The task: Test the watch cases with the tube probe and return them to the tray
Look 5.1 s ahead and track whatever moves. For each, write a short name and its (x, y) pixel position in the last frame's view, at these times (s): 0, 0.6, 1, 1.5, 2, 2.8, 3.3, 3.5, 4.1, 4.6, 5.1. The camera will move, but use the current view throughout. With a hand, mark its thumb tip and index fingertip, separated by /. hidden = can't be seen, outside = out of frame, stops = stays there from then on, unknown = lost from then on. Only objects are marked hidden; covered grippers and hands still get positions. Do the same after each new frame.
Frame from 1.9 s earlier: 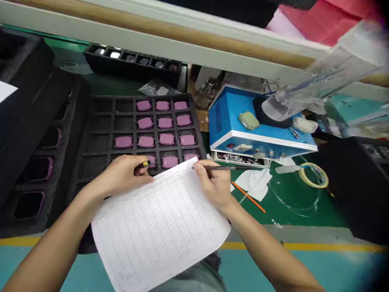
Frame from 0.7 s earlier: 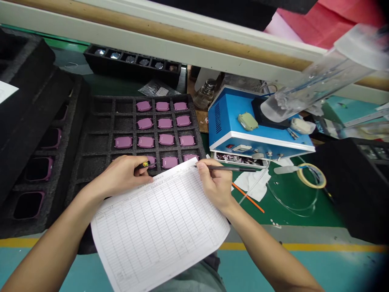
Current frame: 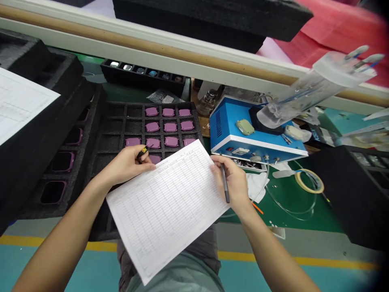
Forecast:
white printed grid form: (167, 207) (183, 197) (188, 198) (183, 198) stops
black pen: (225, 182) (240, 198) (159, 186) (162, 189) (164, 190) stops
black and yellow pen cap: (142, 152) (146, 154) (150, 156) (153, 157) (155, 157) (153, 157) stops
left hand: (156, 166)/(138, 160) (146, 168)/(143, 165) (149, 170)/(146, 167) (151, 171)/(149, 169) (151, 170)/(152, 169) (150, 170)/(149, 169) stops
right hand: (213, 164)/(210, 160) (216, 173)/(212, 156) (131, 194)/(134, 199) (139, 195)/(139, 199) (140, 195)/(140, 201) (141, 195)/(139, 201) (141, 193)/(140, 198) stops

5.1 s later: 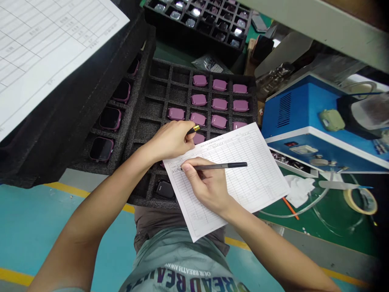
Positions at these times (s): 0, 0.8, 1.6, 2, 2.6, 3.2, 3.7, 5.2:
black pen: (215, 166) (216, 166) (216, 165) (232, 164) (214, 166) (214, 169) stops
right hand: (186, 165)/(182, 171) (187, 165)/(183, 171) (186, 165)/(182, 171) (200, 159)/(194, 164) (184, 168)/(181, 172) stops

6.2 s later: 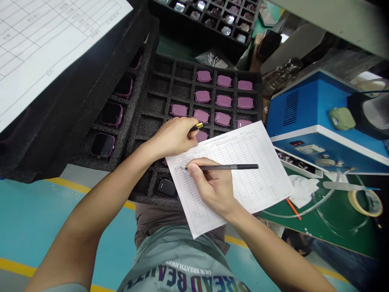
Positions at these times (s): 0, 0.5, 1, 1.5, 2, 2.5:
white printed grid form: (231, 178) (231, 177) (231, 177) (231, 177) (227, 185) (311, 234)
black pen: (222, 167) (222, 167) (222, 166) (220, 167) (319, 164) outside
black and yellow pen cap: (197, 127) (197, 127) (196, 126) (196, 126) (191, 121) (216, 165)
left hand: (189, 140)/(189, 138) (189, 140)/(189, 138) (190, 140)/(189, 139) (190, 140)/(189, 138) (202, 137)/(189, 135) (223, 169)/(204, 183)
right hand: (191, 165)/(187, 170) (191, 165)/(187, 171) (192, 165)/(187, 170) (191, 166)/(186, 171) (276, 149)/(254, 149) (354, 160)/(296, 171)

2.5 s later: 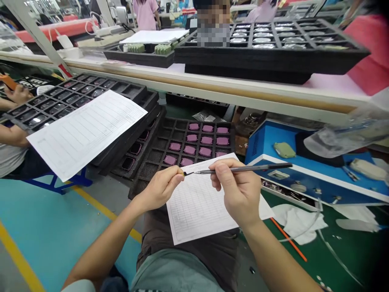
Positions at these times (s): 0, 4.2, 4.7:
white sheet with wide-ruled table: (87, 131) (87, 131) (41, 85)

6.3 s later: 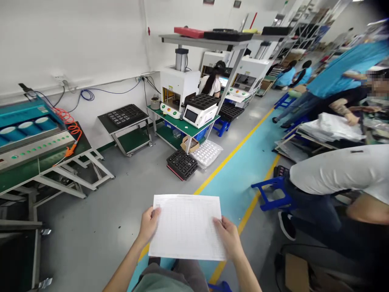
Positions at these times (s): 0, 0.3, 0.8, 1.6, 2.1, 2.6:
white sheet with wide-ruled table: (187, 226) (205, 191) (218, 143) hidden hidden (232, 117)
left hand: (162, 206)/(160, 215) (186, 179)/(183, 186) (203, 144)/(202, 151) unknown
right hand: (214, 217)/(210, 219) (222, 179)/(221, 185) (229, 131)/(227, 138) (220, 106)/(220, 108) (215, 110)/(214, 111) (221, 112)/(219, 115)

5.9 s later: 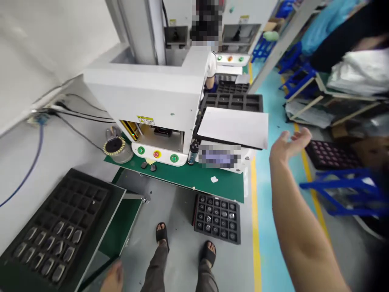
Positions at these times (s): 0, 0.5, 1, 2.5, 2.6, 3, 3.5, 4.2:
left hand: (122, 254)/(123, 254) (135, 189)/(136, 185) stops
right hand: (278, 137)/(287, 133) (218, 173)/(218, 176) unknown

